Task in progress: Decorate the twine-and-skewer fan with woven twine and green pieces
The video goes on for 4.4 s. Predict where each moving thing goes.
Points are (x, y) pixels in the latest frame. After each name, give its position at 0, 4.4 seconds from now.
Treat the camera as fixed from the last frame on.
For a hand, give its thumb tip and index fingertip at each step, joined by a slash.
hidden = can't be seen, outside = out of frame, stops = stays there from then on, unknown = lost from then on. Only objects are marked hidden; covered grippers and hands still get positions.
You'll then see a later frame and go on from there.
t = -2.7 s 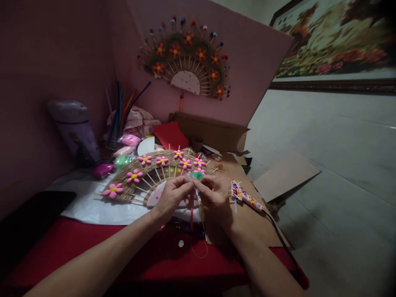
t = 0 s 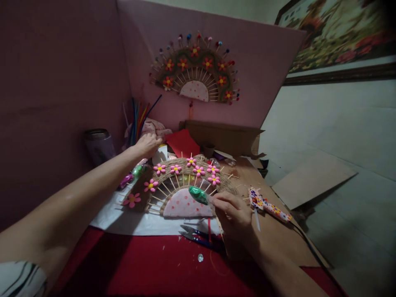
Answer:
green clay in clear plastic bag: (199, 195) (204, 189)
purple thermos bottle: (101, 150) (160, 181)
left hand: (156, 149)/(162, 141) (174, 187)/(135, 156)
right hand: (218, 205)/(210, 202) (221, 197)/(214, 195)

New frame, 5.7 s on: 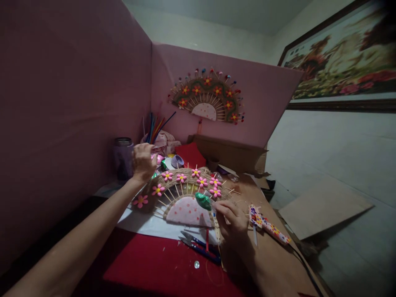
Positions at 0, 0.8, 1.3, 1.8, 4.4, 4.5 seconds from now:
green clay in clear plastic bag: (204, 201) (203, 199) (202, 202) (204, 201) (211, 195) (214, 192)
purple thermos lid: (178, 162) (178, 151) (148, 128) hidden (126, 138) (126, 138)
left hand: (156, 155)/(154, 148) (182, 156)/(179, 147) (154, 136)/(145, 119) (137, 143)/(131, 137) unknown
right hand: (219, 210)/(211, 206) (219, 210)/(210, 203) (218, 212)/(210, 207) (218, 210)/(211, 206) (225, 204)/(220, 200) (227, 200)/(223, 196)

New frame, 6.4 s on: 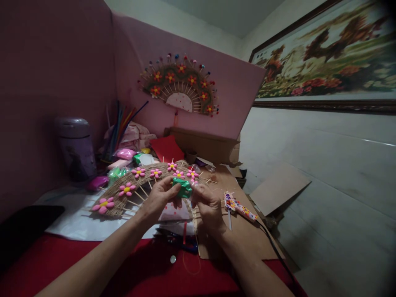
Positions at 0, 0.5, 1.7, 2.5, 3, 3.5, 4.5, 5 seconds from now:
left hand: (183, 184)/(183, 184) (182, 186)/(179, 187) (183, 185)/(180, 192) (182, 184)/(179, 192) (184, 191)/(181, 190) (190, 196)/(191, 185) (185, 190)/(185, 188) (186, 191)/(183, 189)
right hand: (195, 200)/(188, 186) (191, 199)/(185, 187) (189, 199)/(187, 194) (190, 199)/(188, 196) (187, 198)/(184, 196) (196, 188)/(193, 199) (188, 198)/(185, 188) (186, 198)/(187, 198)

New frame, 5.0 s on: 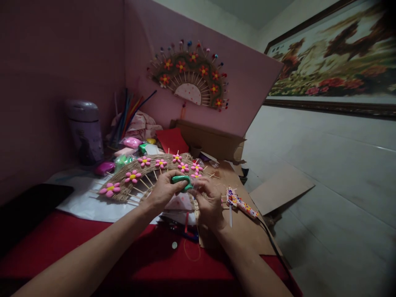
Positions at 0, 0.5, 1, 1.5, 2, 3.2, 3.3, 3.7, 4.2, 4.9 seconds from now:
green clay in clear plastic bag: (182, 182) (183, 184) (184, 181) (183, 182) (178, 179) (177, 176) (178, 176) (179, 178) (180, 186) (183, 193)
small piece of green clay: hidden hidden hidden hidden (217, 176) (208, 192) stops
left hand: (190, 182)/(187, 180) (190, 186)/(187, 183) (190, 183)/(187, 179) (190, 183)/(186, 180) (185, 178)/(179, 174) (185, 176)/(179, 174) (185, 177)/(179, 174) (189, 181)/(183, 176) (194, 188)/(191, 182) (190, 177)/(189, 179)
right hand: (190, 189)/(191, 188) (189, 191)/(189, 189) (199, 184)/(197, 186) (192, 192)/(186, 188) (214, 175)/(213, 168) (194, 185)/(193, 180) (194, 185)/(194, 179) (193, 185)/(195, 179) (193, 184)/(195, 182) (196, 183)/(195, 188)

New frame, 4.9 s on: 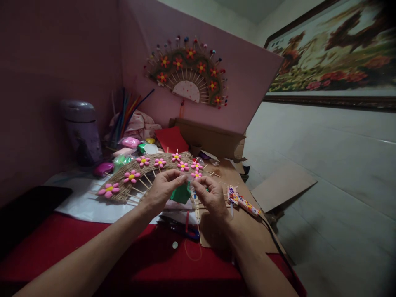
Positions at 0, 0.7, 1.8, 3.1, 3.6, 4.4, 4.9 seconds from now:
green clay in clear plastic bag: (181, 192) (183, 194) (185, 195) (153, 148) stops
right hand: (195, 182)/(195, 187) (194, 184)/(194, 188) (194, 184)/(195, 189) (203, 176)/(198, 181) (217, 168)/(212, 166) (244, 166)/(232, 156) (216, 159)/(213, 131)

